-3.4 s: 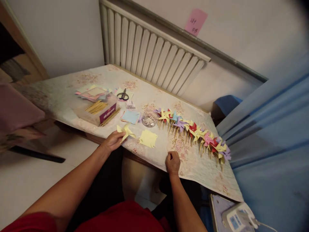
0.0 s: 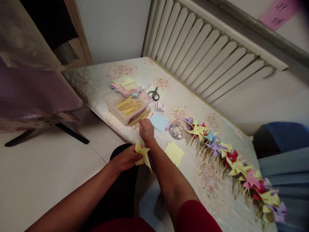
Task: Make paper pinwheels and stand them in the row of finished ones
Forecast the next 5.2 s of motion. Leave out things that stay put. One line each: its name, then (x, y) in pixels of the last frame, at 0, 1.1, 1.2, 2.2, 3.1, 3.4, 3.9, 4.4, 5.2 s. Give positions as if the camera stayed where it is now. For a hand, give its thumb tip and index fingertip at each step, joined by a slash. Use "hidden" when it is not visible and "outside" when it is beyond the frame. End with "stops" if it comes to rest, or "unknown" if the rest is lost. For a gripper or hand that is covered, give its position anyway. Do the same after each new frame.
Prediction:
yellow paper pinwheel: (143, 154) (143, 154) (143, 153) (149, 154) (154, 152) stops
thin wooden stick: hidden hidden hidden (180, 153) (207, 190) (206, 190) (207, 190) (207, 191) (208, 194)
left hand: (143, 157)/(145, 154) (143, 157)/(145, 154) (143, 157)/(145, 154) (151, 158)/(152, 153) (157, 159)/(156, 151) (156, 159)/(156, 150) (156, 158)/(156, 150) (156, 159)/(156, 150) (157, 160)/(157, 150)
right hand: (142, 124)/(138, 123) (138, 127)/(138, 127) (138, 127)/(137, 127) (180, 149)/(179, 144) (209, 182)/(207, 179) (209, 181)/(206, 179) (209, 181)/(207, 181) (209, 183)/(207, 182) (211, 183)/(209, 186)

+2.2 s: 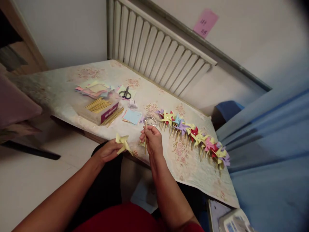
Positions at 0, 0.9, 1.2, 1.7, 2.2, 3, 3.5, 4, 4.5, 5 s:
yellow paper pinwheel: (123, 144) (128, 141) stops
thin wooden stick: (146, 133) (166, 153) (167, 153) (167, 154) (167, 154) (168, 156) stops
left hand: (125, 146)/(126, 142) (131, 147)/(130, 140) stops
right hand: (145, 130)/(145, 128) (167, 147)/(166, 146) (167, 146)/(166, 147) (167, 147)/(167, 148) (168, 148)/(167, 149) (169, 147)/(169, 151) stops

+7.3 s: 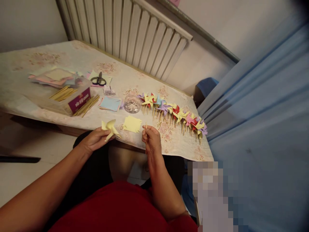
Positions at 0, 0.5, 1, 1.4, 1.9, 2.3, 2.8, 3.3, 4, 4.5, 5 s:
yellow paper pinwheel: (111, 128) (127, 132) (132, 131) (131, 131) (128, 134) (126, 137) (126, 137) (125, 136) (125, 136) (126, 135) (128, 135)
thin wooden stick: (146, 135) (147, 138) (143, 138) (139, 138) (135, 138) (133, 138) stops
left hand: (114, 132)/(112, 127) (129, 136)/(128, 132) (134, 133)/(129, 133) (133, 134)/(129, 133) (131, 134)/(128, 133) (129, 133)/(126, 134) (129, 132)/(126, 134) (126, 131)/(125, 134) (126, 132)/(125, 134) (128, 132)/(125, 134) (132, 134)/(127, 132)
right hand: (145, 129)/(144, 127) (147, 130)/(146, 129) (144, 132)/(143, 132) (139, 134)/(138, 133) (135, 135)/(135, 136) (133, 137)/(133, 138) stops

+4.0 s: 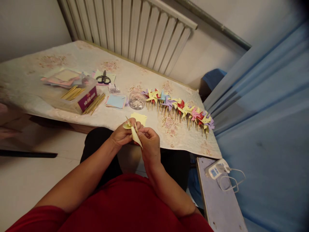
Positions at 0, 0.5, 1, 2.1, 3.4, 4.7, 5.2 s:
yellow paper pinwheel: (132, 131) (132, 130) (134, 130) (133, 130) (141, 122) (146, 121) (147, 121)
thin wooden stick: (138, 133) (138, 132) (138, 132) hidden (143, 135) (150, 134) (150, 134)
left hand: (133, 127)/(132, 129) (135, 127)/(132, 129) (138, 129)/(133, 127) (138, 128)/(134, 128) (144, 123)/(141, 121) (143, 126)/(140, 129) (135, 117)/(134, 112)
right hand: (137, 131)/(138, 132) (137, 131)/(139, 133) (137, 131)/(139, 132) (136, 132)/(138, 134) (144, 140)/(145, 142) (150, 138)/(150, 139) (151, 138)/(150, 139)

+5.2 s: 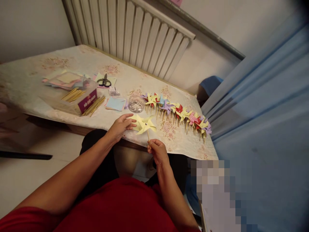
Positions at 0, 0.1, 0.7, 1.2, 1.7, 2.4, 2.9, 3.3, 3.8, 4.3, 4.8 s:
yellow paper pinwheel: (145, 124) (145, 124) (145, 126) (144, 126) (143, 126) (143, 127) (145, 125) (143, 126) (140, 128) (138, 129) (137, 130)
thin wooden stick: (148, 137) (148, 137) (148, 137) (148, 138) (147, 139) (148, 139) (148, 139) (147, 139) (146, 140) stops
left hand: (134, 119)/(133, 115) (135, 119)/(134, 113) (137, 124)/(138, 122) (135, 124)/(136, 119) (133, 125)/(136, 120) (135, 126)/(133, 126) (138, 130)/(136, 130) (133, 121)/(134, 122) (136, 125)/(135, 127) (132, 119)/(138, 126) (137, 126)/(137, 126)

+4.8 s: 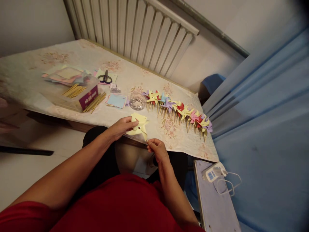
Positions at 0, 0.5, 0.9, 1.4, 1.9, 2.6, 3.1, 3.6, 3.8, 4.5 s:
yellow paper pinwheel: (139, 127) (140, 125) (140, 125) (139, 126) (141, 126) (141, 125) (141, 124) (143, 124) stops
left hand: (139, 123)/(139, 123) (142, 124)/(139, 124) (141, 124)/(138, 123) (138, 119)/(136, 121) (136, 129)/(135, 130) (143, 134)/(140, 134) (146, 134)/(142, 137) (147, 136)/(143, 138) (142, 135)/(139, 133) (136, 130)/(136, 129)

